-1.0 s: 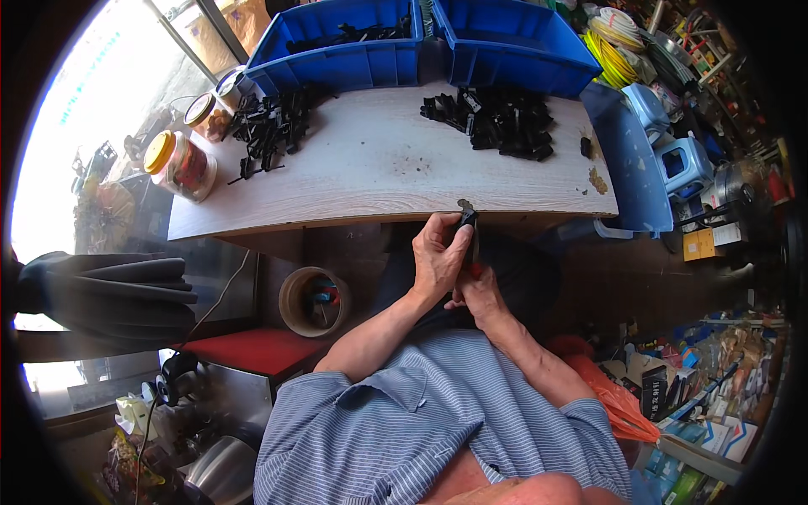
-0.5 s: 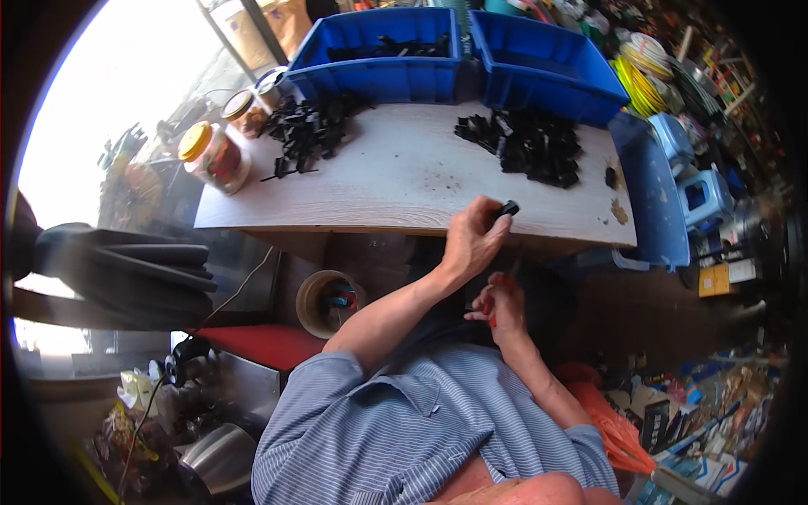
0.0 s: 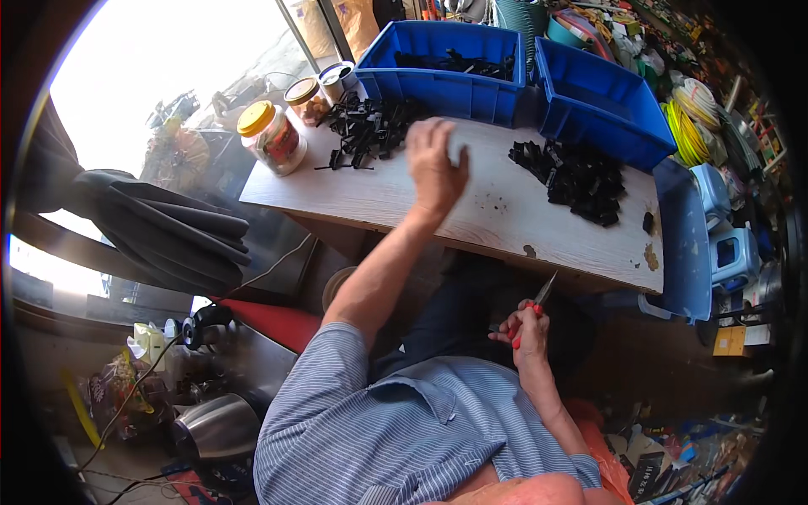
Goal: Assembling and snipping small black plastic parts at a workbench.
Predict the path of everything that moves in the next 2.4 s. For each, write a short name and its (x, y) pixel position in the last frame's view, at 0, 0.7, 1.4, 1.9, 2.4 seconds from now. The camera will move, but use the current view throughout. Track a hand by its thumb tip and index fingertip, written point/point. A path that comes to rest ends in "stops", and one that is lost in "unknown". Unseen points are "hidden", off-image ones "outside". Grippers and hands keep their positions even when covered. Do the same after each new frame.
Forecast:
small black plastic part: hidden (450, 157) (473, 153) (484, 176) (488, 175)
left hand: (461, 145)/(453, 124) (445, 170)/(446, 151) (465, 167)/(476, 158) (483, 190)/(480, 177) (483, 187)/(482, 178)

